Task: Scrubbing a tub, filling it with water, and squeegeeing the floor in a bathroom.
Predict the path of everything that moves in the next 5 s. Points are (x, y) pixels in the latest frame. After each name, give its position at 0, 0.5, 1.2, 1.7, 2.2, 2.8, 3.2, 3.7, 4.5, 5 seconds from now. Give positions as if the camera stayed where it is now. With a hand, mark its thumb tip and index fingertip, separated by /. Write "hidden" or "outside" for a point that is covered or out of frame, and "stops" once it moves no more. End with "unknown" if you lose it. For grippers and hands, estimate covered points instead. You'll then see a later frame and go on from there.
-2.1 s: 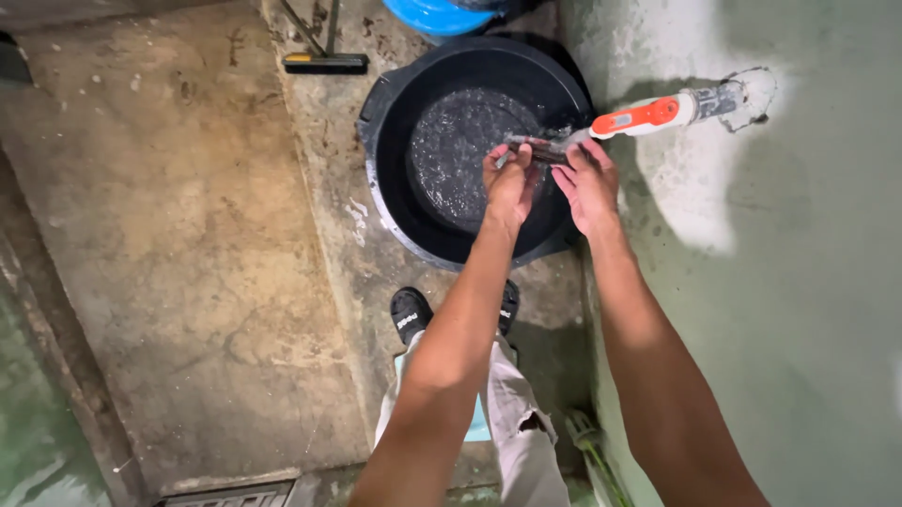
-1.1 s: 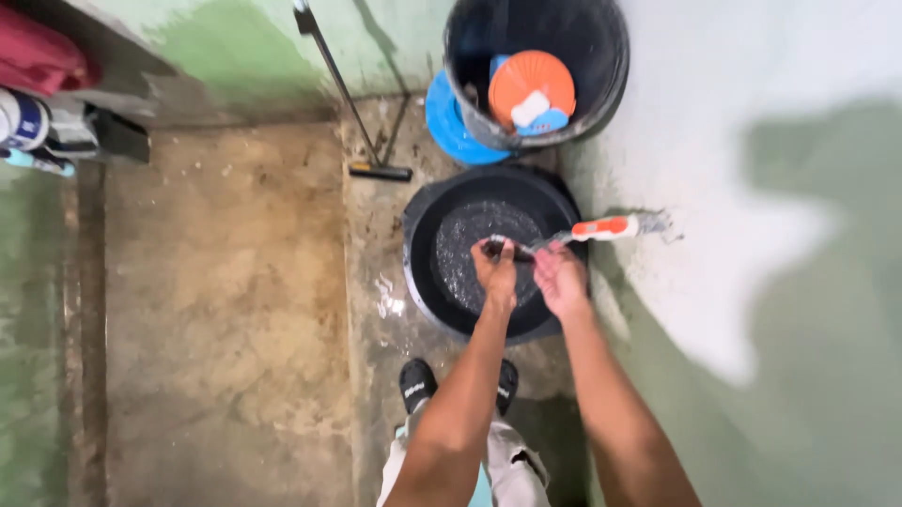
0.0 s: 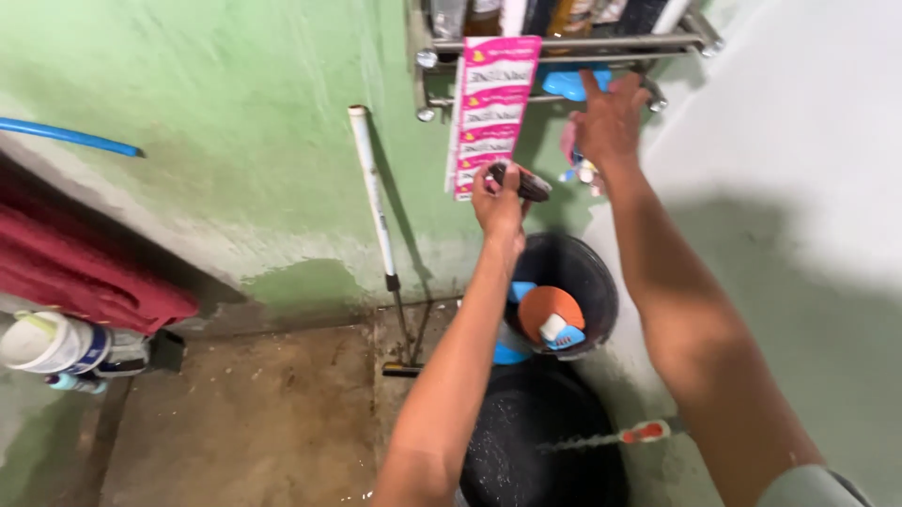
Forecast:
dark brown soap bar: (521, 182) (515, 192) (543, 475) hidden hidden (552, 444) (560, 464) (551, 461) (468, 423) (425, 391)
blue flower-shaped soap dish: (575, 83) (600, 87) (592, 491) (611, 456) (618, 467) (601, 484) (607, 498) outside (518, 454) (512, 417)
left hand: (516, 165)/(504, 161) (502, 182)/(492, 179) (544, 459)/(539, 448) (611, 459)/(602, 441) (607, 453)/(603, 438) (564, 446)/(557, 434) (574, 465)/(562, 451) (565, 462)/(557, 450) (485, 424)/(480, 417) (441, 395)/(425, 386)
right hand: (581, 117)/(584, 70) (605, 114)/(607, 84) (606, 487)/(627, 482) (625, 466)/(616, 461) (621, 472)/(610, 471) (622, 471)/(617, 466) (621, 490)/(625, 481) (594, 502)/(597, 494) (547, 504)/(534, 493) (527, 456)/(527, 448)

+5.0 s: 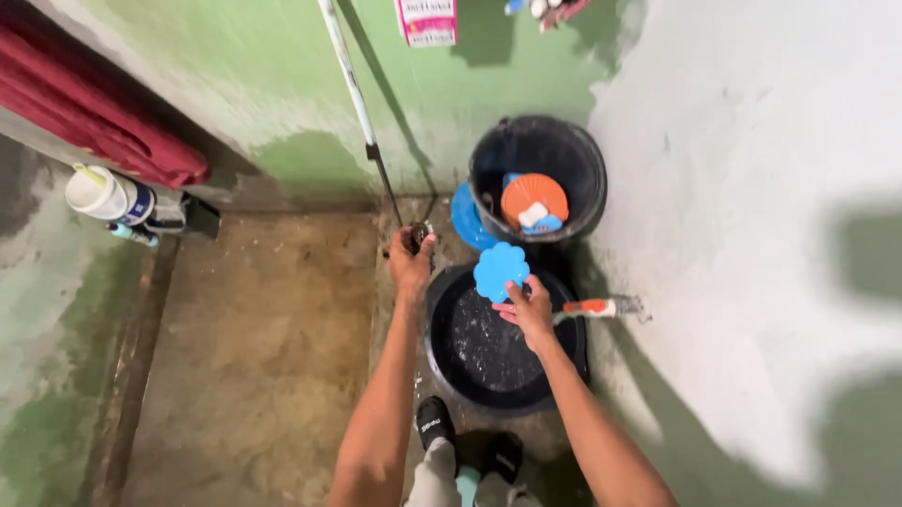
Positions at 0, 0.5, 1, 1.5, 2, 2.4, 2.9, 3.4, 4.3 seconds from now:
dark brown soap bar: (416, 238) (455, 42) (494, 30) (508, 51) outside outside outside outside hidden
blue flower-shaped soap dish: (502, 272) outside outside outside stops
left hand: (429, 235)/(414, 230) (478, 43)/(447, 13) (517, 31)/outside (509, 16)/(477, 33) (531, 19)/(531, 9) (494, 64)/(500, 64) (437, 57)/(448, 57) outside outside
right hand: (506, 281)/(507, 278) (585, 19)/(573, 15) outside (516, 95)/(525, 45) outside outside outside outside outside

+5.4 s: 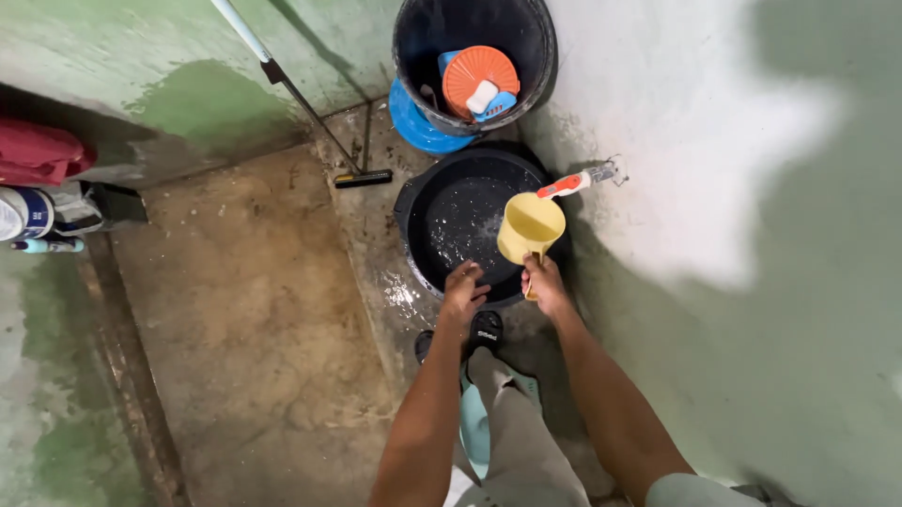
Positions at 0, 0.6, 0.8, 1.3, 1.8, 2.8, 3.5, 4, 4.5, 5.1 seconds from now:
yellow plastic water dipper: (531, 228) (558, 226) (549, 224) (512, 238) (560, 178) outside (198, 199) outside outside outside
left hand: (477, 269)/(474, 262) (476, 261)/(476, 254) (474, 264)/(473, 257) (466, 268)/(466, 263) (439, 243)/(443, 235) (394, 220)/(401, 212) (280, 222)/(287, 208) outside/(34, 235) (25, 350)/(60, 297) outside
right hand: (526, 256)/(525, 262) (548, 254)/(548, 262) (544, 257)/(544, 263) (512, 270)/(512, 275) (525, 203)/(529, 177) (493, 2)/outside (317, 206)/(313, 204) (89, 293)/(84, 278) (67, 345)/(60, 318) outside

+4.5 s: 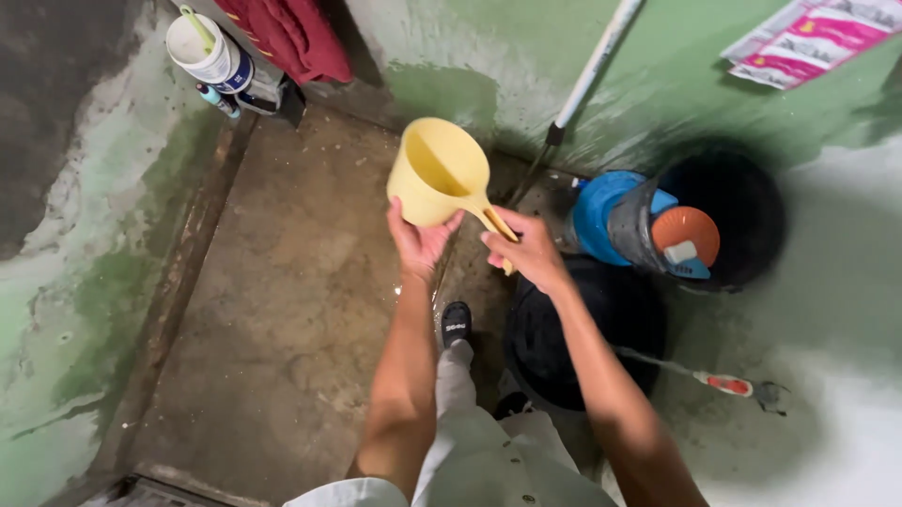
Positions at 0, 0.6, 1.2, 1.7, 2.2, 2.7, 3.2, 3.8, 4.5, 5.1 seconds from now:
yellow plastic water dipper: (438, 172) outside outside outside outside hidden hidden hidden hidden hidden
wide black plastic tub: (585, 332) (585, 332) (585, 332) (585, 332) (585, 332) (585, 332) (585, 332) (585, 332) (566, 336) (562, 346)
orange tap handle: (727, 384) (727, 384) (727, 384) (727, 384) (727, 384) (727, 384) (675, 339) (716, 389) hidden hidden
left hand: (391, 196)/(424, 175) outside outside outside outside (659, 115)/(636, 68) (621, 310)/(617, 300) (539, 336)/(538, 330) (523, 312)/(514, 290) (506, 314)/(500, 295)
right hand: (485, 235)/(480, 209) (636, 18)/outside outside outside outside (706, 185)/(718, 171) (703, 320)/(709, 333) (729, 380)/(744, 373) (545, 366)/(562, 373) (494, 318)/(496, 313)

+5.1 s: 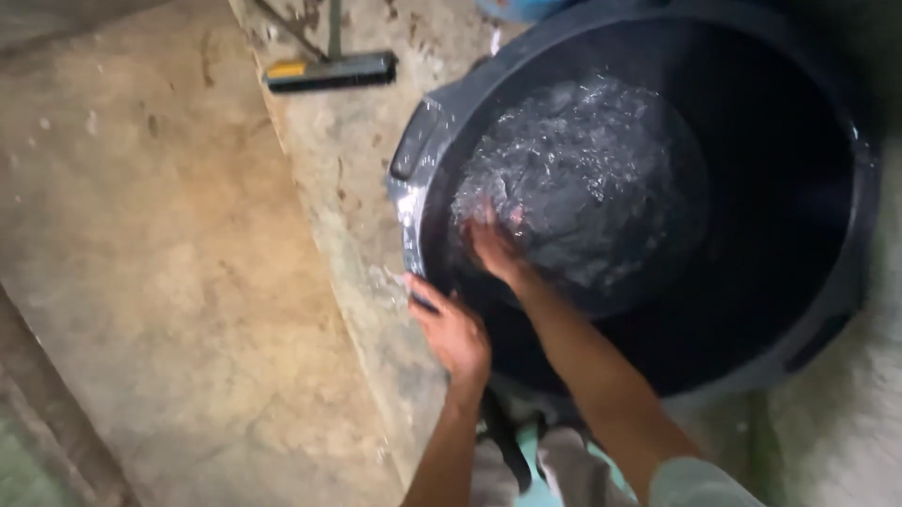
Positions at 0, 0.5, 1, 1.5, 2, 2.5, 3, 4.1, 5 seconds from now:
wide black plastic tub: (634, 200) (658, 233) (680, 258) (752, 296) (746, 357) (658, 342) (456, 414) (336, 487) (621, 246)
left hand: (455, 294)/(407, 278) (446, 306)/(399, 283) (457, 307)/(402, 285) (499, 356)/(465, 352) (530, 419)/(511, 408) (575, 459)/(557, 439) outside/(577, 496) outside (654, 481)/(616, 435)
right hand: (474, 240)/(473, 221) (634, 156)/(644, 147) (579, 333)/(568, 306) (816, 361)/outside outside (875, 410)/outside (542, 457)/(566, 445) outside (861, 421)/(862, 400)

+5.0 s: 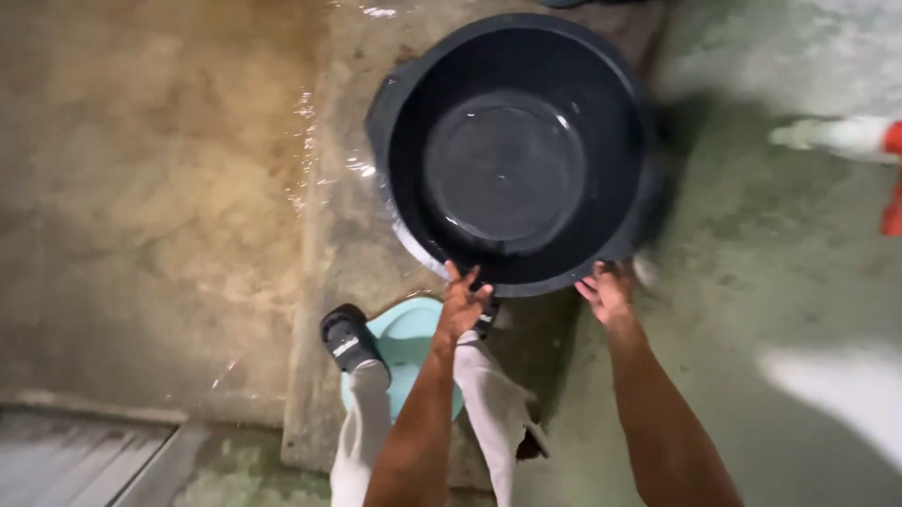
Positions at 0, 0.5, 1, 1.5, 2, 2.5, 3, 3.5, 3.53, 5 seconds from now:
wide black plastic tub: (513, 155) (548, 159) (548, 159) (548, 159) (548, 159) (549, 171) (541, 170) (539, 166) (543, 165) (587, 204)
orange tap handle: (894, 180) (898, 202) outside stops
left hand: (490, 288)/(476, 268) (468, 234)/(466, 234) (570, 178)/(569, 177) (725, 120)/(700, 124) (580, 165)/(581, 158) (431, 162)/(396, 133) (473, 163)/(440, 152) (506, 171)/(469, 163) (510, 171)/(471, 158) (541, 173)/(522, 192)
right hand: (593, 263)/(597, 256) outside/(895, 234) outside/(816, 185) (740, 134)/(726, 129) (658, 218)/(650, 210) (562, 294)/(580, 299) (584, 267)/(598, 263) (552, 273)/(569, 271) (552, 273)/(570, 273) (605, 295)/(625, 262)

